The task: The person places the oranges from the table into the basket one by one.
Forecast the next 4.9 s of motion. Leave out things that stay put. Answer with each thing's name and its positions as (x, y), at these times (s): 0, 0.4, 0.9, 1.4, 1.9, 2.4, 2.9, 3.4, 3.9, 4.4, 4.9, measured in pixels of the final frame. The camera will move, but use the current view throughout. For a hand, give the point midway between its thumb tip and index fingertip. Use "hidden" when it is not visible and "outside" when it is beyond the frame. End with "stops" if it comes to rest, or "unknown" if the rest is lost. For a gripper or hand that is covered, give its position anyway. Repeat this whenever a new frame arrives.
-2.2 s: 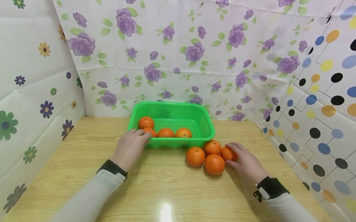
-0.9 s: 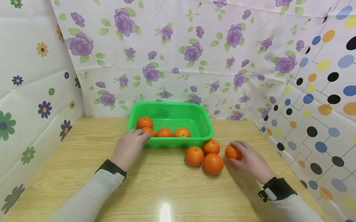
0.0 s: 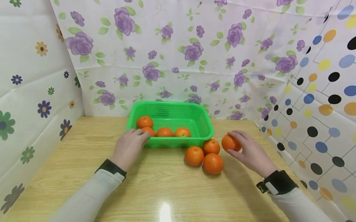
orange: (231, 143) (224, 139) (215, 133) (206, 127) (201, 126) (200, 127) (197, 130) (197, 131) stops
right hand: (224, 142) (218, 137) (208, 131) (199, 125) (195, 124) (194, 126) (191, 129) stops

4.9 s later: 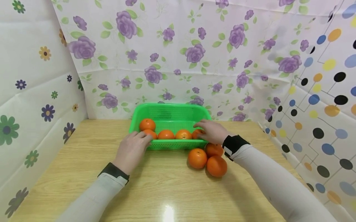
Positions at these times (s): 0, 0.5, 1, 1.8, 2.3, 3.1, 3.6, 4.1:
right hand: (193, 131) (193, 130) (201, 135) (208, 149) (203, 157) (202, 165) (204, 166) (205, 167)

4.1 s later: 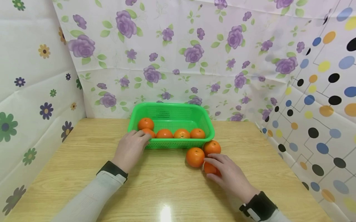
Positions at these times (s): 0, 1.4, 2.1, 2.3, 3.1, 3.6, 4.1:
orange: (213, 167) (214, 169) (214, 167) (214, 166) (214, 162) (214, 151) (208, 139)
right hand: (203, 166) (204, 168) (204, 166) (203, 165) (204, 162) (204, 151) (198, 139)

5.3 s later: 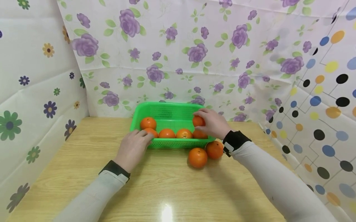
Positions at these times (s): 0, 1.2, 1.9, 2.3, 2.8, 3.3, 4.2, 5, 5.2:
right hand: (192, 122) (189, 119) (188, 120) (188, 121) (190, 124) (190, 124) (193, 129) (200, 145) (203, 148)

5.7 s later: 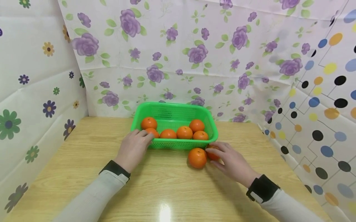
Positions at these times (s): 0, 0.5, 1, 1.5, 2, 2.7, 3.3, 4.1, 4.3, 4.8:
orange: (214, 152) (214, 152) (215, 152) (217, 150) (219, 151) (219, 152) (220, 154) (224, 143) (224, 139) (220, 133)
right hand: (206, 155) (206, 155) (208, 153) (210, 151) (211, 150) (211, 151) (213, 153) (217, 144) (216, 139) (212, 134)

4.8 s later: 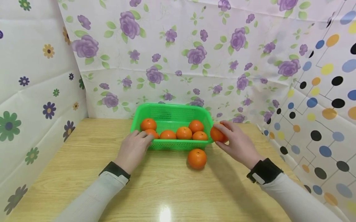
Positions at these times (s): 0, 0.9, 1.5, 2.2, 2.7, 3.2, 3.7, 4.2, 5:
orange: (219, 134) (202, 123) (190, 120) (185, 119) (183, 119) (180, 127) stops
right hand: (212, 135) (195, 124) (184, 120) (179, 119) (177, 119) (176, 123) (177, 123) (176, 123) (185, 135)

